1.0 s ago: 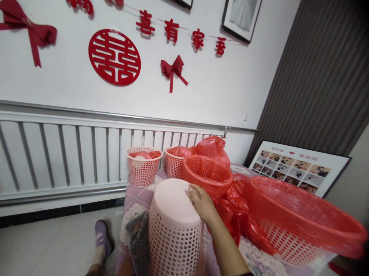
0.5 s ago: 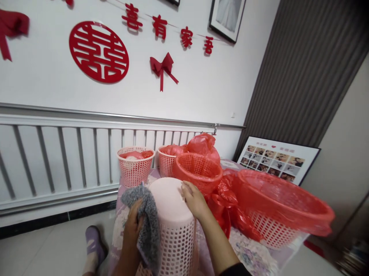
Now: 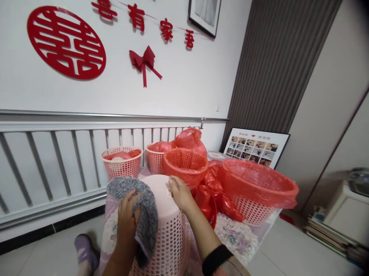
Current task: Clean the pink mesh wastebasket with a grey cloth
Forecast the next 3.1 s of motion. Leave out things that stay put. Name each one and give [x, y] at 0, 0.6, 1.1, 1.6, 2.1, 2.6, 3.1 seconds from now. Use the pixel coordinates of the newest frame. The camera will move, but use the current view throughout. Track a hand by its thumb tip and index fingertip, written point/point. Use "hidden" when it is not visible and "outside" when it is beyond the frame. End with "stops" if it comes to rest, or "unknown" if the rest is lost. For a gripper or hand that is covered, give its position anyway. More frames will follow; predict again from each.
pink mesh wastebasket: [164, 227] [160, 225] [168, 221] [158, 222] [159, 225] [165, 225] [166, 216]
grey cloth: [141, 211] [146, 208] [150, 206] [141, 194] [141, 208] [146, 213] [143, 227]
right hand: [170, 180]/[168, 176] [170, 181]/[169, 178] [168, 182]/[168, 176] [166, 182]/[168, 172] [173, 185]/[176, 173] [165, 181]/[173, 171] [164, 183]/[169, 173]

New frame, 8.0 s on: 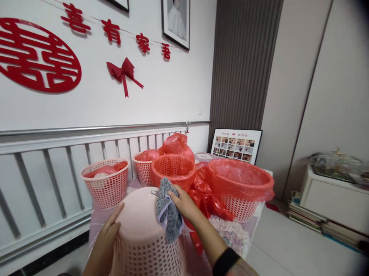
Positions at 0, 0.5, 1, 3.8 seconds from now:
pink mesh wastebasket: [147, 238] [134, 229] [128, 229] [129, 247]
grey cloth: [168, 209] [159, 245] [153, 221] [170, 257]
left hand: [119, 218]/[124, 204] [126, 196]/[126, 188] [141, 188]/[135, 183] [142, 199]/[143, 188]
right hand: [169, 190]/[166, 188] [161, 257]/[167, 237] [144, 237]/[155, 213] [169, 247]/[166, 236]

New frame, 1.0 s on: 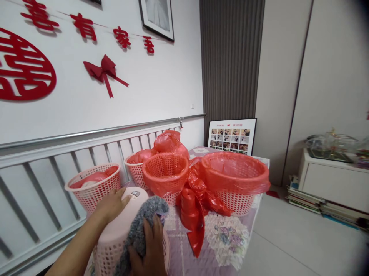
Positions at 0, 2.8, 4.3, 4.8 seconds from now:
pink mesh wastebasket: [122, 236] [123, 256] [114, 252] [121, 255]
grey cloth: [141, 228] [164, 263] [131, 251] [161, 267]
left hand: [129, 194]/[125, 188] [129, 205]/[131, 193] [123, 203]/[124, 196] [123, 207]/[124, 196]
right hand: [132, 247]/[143, 219] [162, 253]/[160, 240] [131, 271]/[138, 240] [158, 264]/[159, 246]

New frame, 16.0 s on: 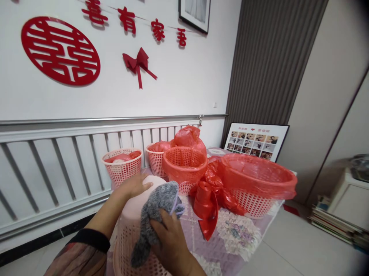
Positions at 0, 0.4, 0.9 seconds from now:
pink mesh wastebasket: [136, 228] [146, 226] [148, 225]
grey cloth: [157, 215] [169, 210] [159, 182]
right hand: [152, 236]/[148, 220] [169, 197]/[164, 188] [155, 178]/[154, 179]

